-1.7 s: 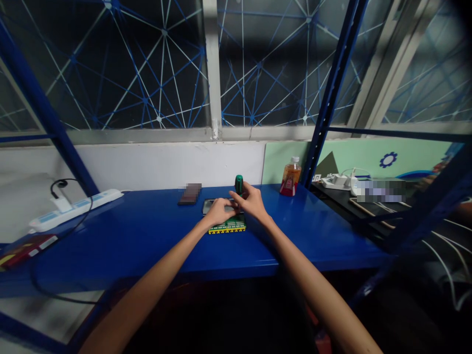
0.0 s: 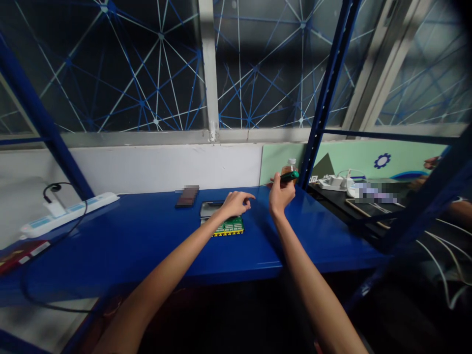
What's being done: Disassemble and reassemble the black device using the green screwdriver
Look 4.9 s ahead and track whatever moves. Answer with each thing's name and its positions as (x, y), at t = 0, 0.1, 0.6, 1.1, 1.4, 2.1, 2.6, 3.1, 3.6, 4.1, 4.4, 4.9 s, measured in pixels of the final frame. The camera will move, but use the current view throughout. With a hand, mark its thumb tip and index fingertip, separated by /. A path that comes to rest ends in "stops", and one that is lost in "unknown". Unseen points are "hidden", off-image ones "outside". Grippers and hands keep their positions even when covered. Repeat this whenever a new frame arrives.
green and black screwdriver: (282, 179) (283, 179) (230, 191) (229, 197) (228, 197) (227, 198) stops
left hand: (248, 206)/(256, 200) (249, 208)/(255, 199) (219, 211)/(222, 207) (226, 222)/(228, 220) (225, 222)/(226, 221) stops
right hand: (279, 174)/(275, 175) (280, 174)/(277, 177) (223, 192)/(228, 200) (221, 200)/(229, 206) (219, 201)/(228, 206) (219, 202)/(228, 208) (219, 203)/(225, 207) (217, 209)/(221, 210) stops

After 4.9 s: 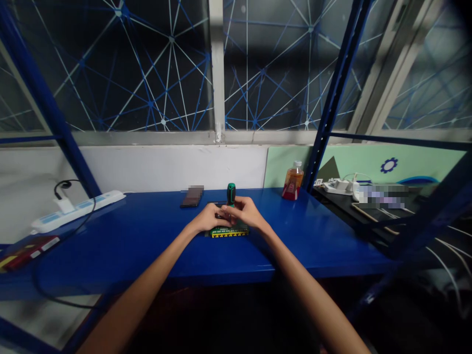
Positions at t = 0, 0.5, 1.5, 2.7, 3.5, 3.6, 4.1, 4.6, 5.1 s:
right hand: (223, 210)/(227, 212) (225, 207)/(229, 211) (227, 210)/(227, 209) (224, 209)/(226, 213) (223, 209)/(227, 215) (224, 209)/(229, 216) (228, 200)/(233, 211) stops

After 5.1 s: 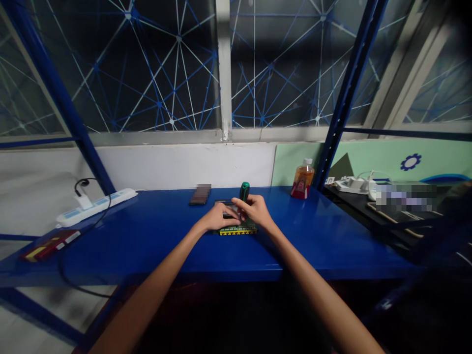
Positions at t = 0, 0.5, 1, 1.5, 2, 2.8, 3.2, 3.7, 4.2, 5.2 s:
green and black screwdriver: (243, 196) (245, 195) (245, 197) (239, 196) (243, 193) (280, 181) (267, 184) (228, 191) (230, 192) (226, 192)
left hand: (241, 224)/(242, 223) (242, 222)/(243, 222) (240, 223)/(241, 222) (241, 223)/(241, 223) (239, 224)/(241, 223) (258, 211)/(262, 207) (240, 202)/(242, 201) (221, 211)/(222, 209) (223, 213)/(226, 212) (226, 216)/(229, 214)
right hand: (234, 201)/(240, 211) (236, 199)/(241, 211) (235, 201)/(240, 213) (233, 206)/(240, 210) (236, 200)/(244, 207) (275, 184)/(276, 190) (262, 188)/(266, 187) (225, 198)/(228, 198) (228, 199)/(230, 199) (222, 200)/(229, 202)

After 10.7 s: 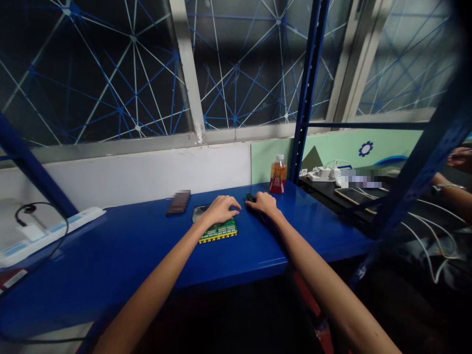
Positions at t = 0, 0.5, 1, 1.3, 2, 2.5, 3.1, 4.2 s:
green circuit board with yellow ports: (219, 231) (219, 231) (221, 229) (221, 230) (218, 212) (216, 207) (215, 205) (216, 202)
left hand: (239, 212)/(242, 212) (216, 240)/(216, 227) (220, 243)/(219, 224) (218, 245)/(219, 225) (214, 222)/(215, 205) (206, 217)/(208, 199) (202, 214)/(202, 200) (200, 197)/(205, 202)
right hand: (247, 203)/(256, 201) (242, 204)/(255, 205) (243, 200)/(256, 204) (244, 199)/(256, 204) (222, 217)/(226, 201) (227, 214)/(225, 198) (225, 210)/(228, 196) (230, 195)/(231, 198)

